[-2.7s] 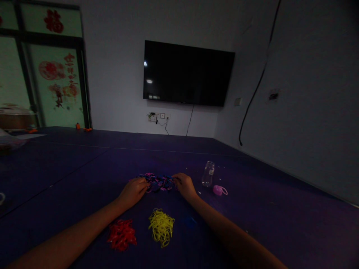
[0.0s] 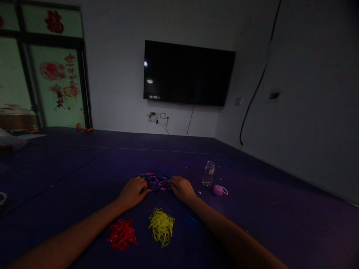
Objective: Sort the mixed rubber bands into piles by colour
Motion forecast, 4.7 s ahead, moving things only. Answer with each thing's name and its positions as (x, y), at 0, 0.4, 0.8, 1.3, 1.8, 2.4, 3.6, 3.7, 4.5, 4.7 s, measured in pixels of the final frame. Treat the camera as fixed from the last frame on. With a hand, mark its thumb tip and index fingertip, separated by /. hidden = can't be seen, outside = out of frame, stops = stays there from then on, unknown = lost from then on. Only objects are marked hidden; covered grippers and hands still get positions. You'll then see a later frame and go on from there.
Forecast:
left hand: (149, 191)/(145, 193) (147, 188)/(148, 191) (144, 185)/(150, 186) (145, 187)/(150, 189) (144, 186)/(148, 190) (144, 184)/(149, 185) (144, 185)/(149, 186) (144, 184)/(148, 187) (144, 186)/(145, 189) (143, 187)/(146, 190)

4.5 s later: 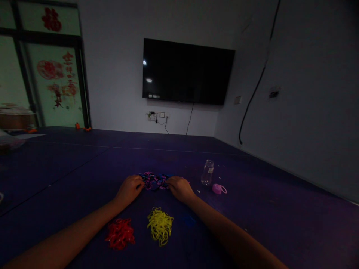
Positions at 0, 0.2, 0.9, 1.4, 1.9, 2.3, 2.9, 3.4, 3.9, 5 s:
left hand: (143, 185)/(145, 188) (142, 186)/(145, 189) (142, 180)/(144, 182) (141, 176)/(139, 184) (142, 182)/(140, 191) (144, 180)/(140, 190) (140, 176)/(140, 181) (141, 183)/(140, 192) (142, 182)/(142, 191) (143, 185)/(142, 193)

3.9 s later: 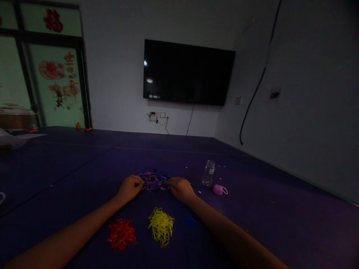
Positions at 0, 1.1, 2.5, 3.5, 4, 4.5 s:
left hand: (143, 183)/(142, 191) (144, 186)/(143, 194) (151, 194)/(158, 193) (152, 190)/(149, 193) (153, 190)/(151, 192) (145, 197)/(149, 195)
right hand: (171, 186)/(165, 186) (170, 186)/(165, 186) (159, 185)/(157, 187) stops

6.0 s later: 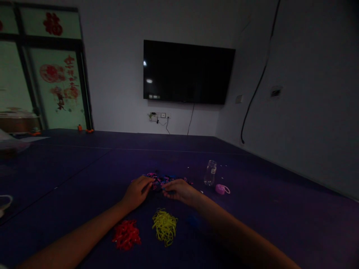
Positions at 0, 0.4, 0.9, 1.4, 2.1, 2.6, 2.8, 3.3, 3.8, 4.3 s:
left hand: (151, 184)/(156, 181) (151, 184)/(156, 183) (151, 185)/(156, 184) (151, 187)/(157, 186) (152, 186)/(157, 186) (149, 184)/(154, 184) (150, 187)/(155, 187) stops
right hand: (163, 190)/(163, 188) (190, 203)/(183, 207) (192, 207)/(186, 212) (193, 199)/(188, 202) (192, 196)/(187, 198) (184, 172)/(179, 172) (177, 179)/(170, 176) (174, 182)/(170, 178) stops

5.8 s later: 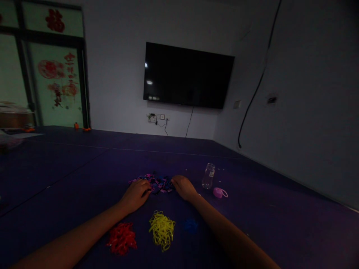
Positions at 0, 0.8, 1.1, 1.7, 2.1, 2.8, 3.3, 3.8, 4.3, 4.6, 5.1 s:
right hand: (171, 180)/(172, 187) (170, 182)/(168, 186) (174, 178)/(171, 184) (195, 206)/(192, 218) (190, 216)/(193, 229) (185, 231)/(180, 230) (193, 197)/(187, 205) (184, 177)/(182, 186) (182, 180)/(181, 189) stops

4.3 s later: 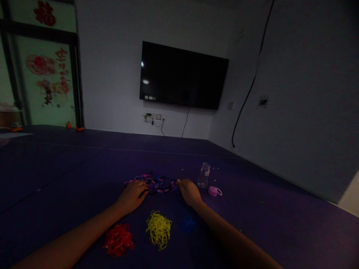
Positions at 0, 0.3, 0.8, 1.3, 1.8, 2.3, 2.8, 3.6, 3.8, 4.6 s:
right hand: (178, 180)/(177, 189) (175, 182)/(176, 190) (176, 182)/(175, 188) (174, 185)/(173, 188) (175, 183)/(172, 188) (178, 181)/(176, 183) (177, 187)/(176, 188) (180, 185)/(174, 183) (179, 186)/(174, 184) (181, 191)/(177, 189)

